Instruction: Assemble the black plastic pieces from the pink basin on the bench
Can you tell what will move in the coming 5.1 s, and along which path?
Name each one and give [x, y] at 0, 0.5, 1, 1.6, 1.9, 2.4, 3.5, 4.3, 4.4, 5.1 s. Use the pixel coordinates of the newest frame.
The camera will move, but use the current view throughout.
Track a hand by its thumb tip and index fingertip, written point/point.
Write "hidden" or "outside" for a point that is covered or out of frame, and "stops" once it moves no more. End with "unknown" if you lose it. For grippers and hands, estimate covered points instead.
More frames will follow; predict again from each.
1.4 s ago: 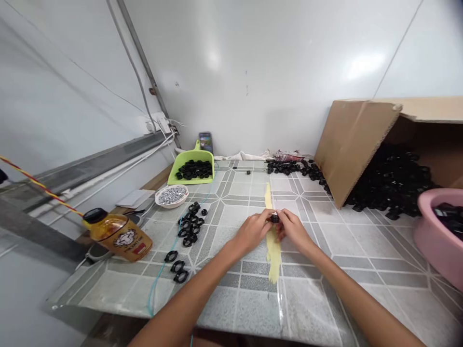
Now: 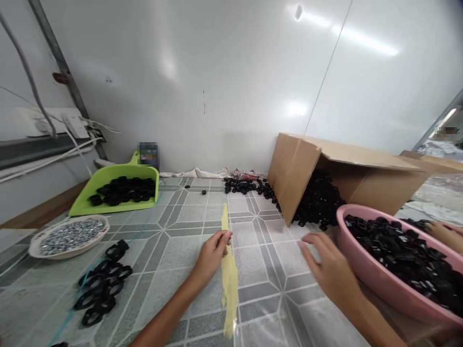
small black plastic clip: [228, 238] [220, 234] [219, 234] [194, 231] [203, 235] [213, 233] [234, 236] [234, 241] [234, 240] [231, 240]
black plastic ring: hidden hidden hidden hidden [114, 282] [220, 220] [237, 235] [237, 240] [236, 239] [232, 240]
left hand: [231, 234]/[233, 239] [225, 234]/[220, 234] [224, 231]/[226, 234] [197, 227]/[202, 226] [207, 228]/[209, 228] [218, 231]/[219, 228] [236, 238]/[233, 242] [235, 238]/[233, 244] [235, 237]/[233, 245] [230, 232]/[231, 250]
right hand: [303, 244]/[302, 242] [242, 193]/[246, 191] [243, 193]/[247, 192] [173, 217]/[176, 213] [120, 290]/[108, 282] [217, 225]/[216, 216] [237, 241]/[234, 232] [236, 246]/[234, 241] [236, 245]/[232, 240] [239, 247]/[225, 239]

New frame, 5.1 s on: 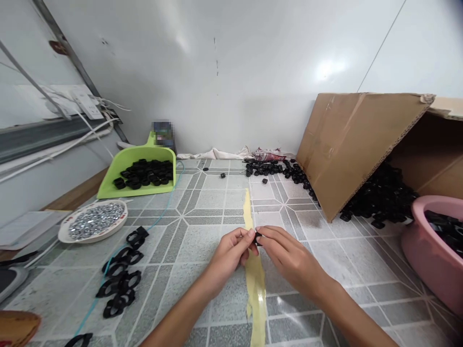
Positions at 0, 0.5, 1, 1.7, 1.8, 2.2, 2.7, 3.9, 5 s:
left hand: [256, 227]/[256, 248] [254, 225]/[254, 243] [259, 233]/[257, 233] [255, 229]/[257, 239] [256, 231]/[258, 236] [259, 236]/[258, 234] [257, 230]/[258, 244] [258, 233]/[259, 233] [258, 234]/[258, 241]
right hand: [267, 247]/[248, 237] [264, 242]/[252, 233] [260, 232]/[256, 232] [261, 241]/[253, 232] [260, 238]/[256, 231] [260, 233]/[259, 235] [267, 243]/[252, 239] [264, 232]/[260, 246] [258, 238]/[266, 255]

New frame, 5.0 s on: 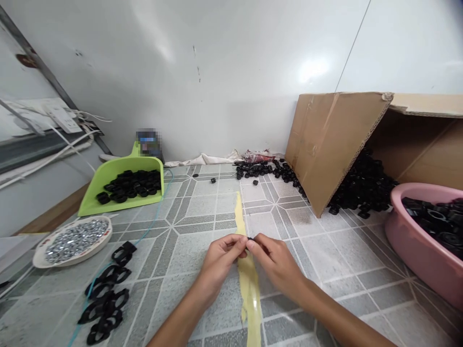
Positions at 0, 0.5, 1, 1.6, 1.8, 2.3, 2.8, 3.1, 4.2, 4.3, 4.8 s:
small black plastic clip: [249, 240] [250, 246] [337, 235] hidden hidden hidden hidden hidden hidden hidden hidden
black plastic ring: [251, 240] [251, 247] [338, 237] hidden hidden hidden hidden hidden hidden hidden hidden
black plastic ring: hidden hidden hidden hidden hidden [112, 296] [254, 251] [247, 247] [252, 246] [252, 242] [241, 240]
left hand: [249, 238]/[250, 245] [251, 239]/[252, 248] [273, 267]/[273, 264] outside/[157, 327] [119, 334]/[115, 311] [125, 300]/[117, 283] [265, 255]/[260, 246] [258, 244]/[259, 241] [260, 246]/[261, 238] [258, 244]/[258, 235] [251, 239]/[253, 244]
right hand: [249, 242]/[258, 258] [251, 235]/[253, 261] [341, 243]/[331, 228] [449, 332]/[442, 307] [324, 316]/[317, 303] [285, 283]/[282, 279] [286, 278]/[284, 279] [286, 275]/[282, 276] [286, 273]/[283, 272] [288, 272]/[284, 269] [258, 190]/[261, 186]

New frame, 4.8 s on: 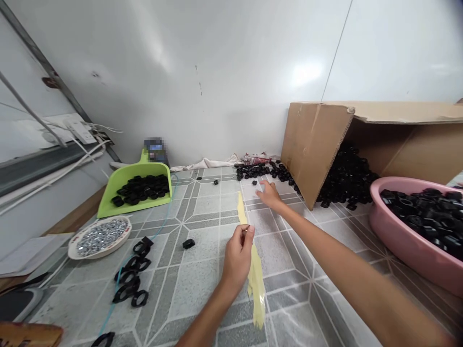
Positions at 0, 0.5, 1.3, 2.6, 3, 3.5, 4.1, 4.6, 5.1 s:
black plastic ring: [245, 229] [246, 228] [258, 235] [259, 237] [259, 236] [258, 238] [259, 240] [259, 237] [262, 237]
small black plastic clip: [255, 182] [264, 190] [260, 231] [262, 235] [261, 233] [261, 235] [261, 237] [261, 234] [263, 235]
left hand: [252, 227]/[254, 233] [252, 227]/[248, 223] [262, 232]/[262, 235] [261, 231]/[259, 233] [260, 231]/[259, 232] [259, 231]/[258, 234] [262, 232]/[260, 235] [261, 232]/[262, 234] [265, 239]/[265, 235]
right hand: [257, 188]/[260, 185] [256, 188]/[258, 187] [263, 233]/[260, 231] [265, 232]/[264, 237] [261, 237]/[261, 238] [261, 239]/[259, 236] [262, 234]/[267, 251] [261, 234]/[266, 250] [265, 231]/[271, 250]

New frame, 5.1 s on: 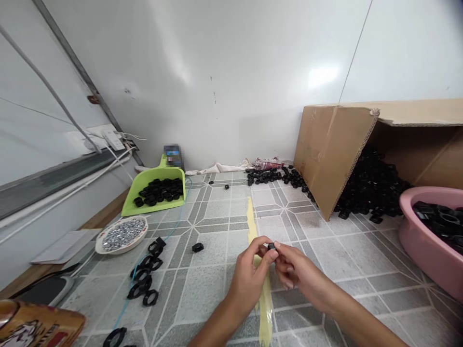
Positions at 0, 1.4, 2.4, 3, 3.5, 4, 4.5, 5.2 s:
black plastic ring: [271, 248] outside hidden hidden hidden hidden hidden hidden
black plastic ring: [198, 248] hidden [250, 245] [258, 255] [255, 247] [255, 244] [264, 247] [266, 248]
small black plastic clip: [273, 246] outside hidden hidden hidden hidden hidden hidden
small black plastic clip: hidden hidden [251, 182] [263, 250] [260, 244] [260, 242] [267, 245] [269, 246]
left hand: [274, 251]/[275, 246] [202, 245]/[197, 243] [258, 248]/[254, 248] [264, 256]/[268, 249] [262, 250]/[262, 240] [264, 249]/[265, 239] [267, 250]/[267, 246] [271, 249]/[267, 251]
right hand: [274, 242]/[280, 263] outside [245, 180]/[246, 178] [263, 243]/[260, 241] [260, 245]/[257, 241] [261, 244]/[257, 241] [268, 248]/[264, 248] [270, 248]/[268, 248]

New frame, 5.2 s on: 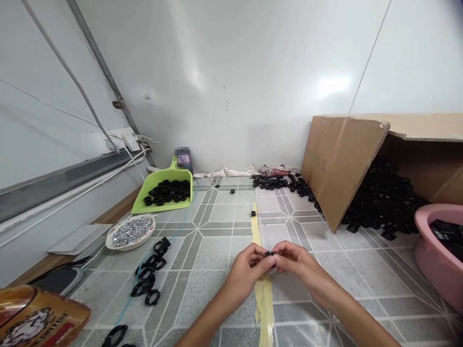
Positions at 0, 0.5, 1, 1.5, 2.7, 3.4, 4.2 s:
left hand: [275, 257]/[271, 259] [270, 248]/[270, 258] stops
right hand: [273, 256]/[272, 255] [271, 260]/[267, 254] [271, 258]/[267, 254] [271, 252]/[269, 259] [271, 255]/[266, 254] [271, 252]/[276, 268] [273, 254]/[275, 268]

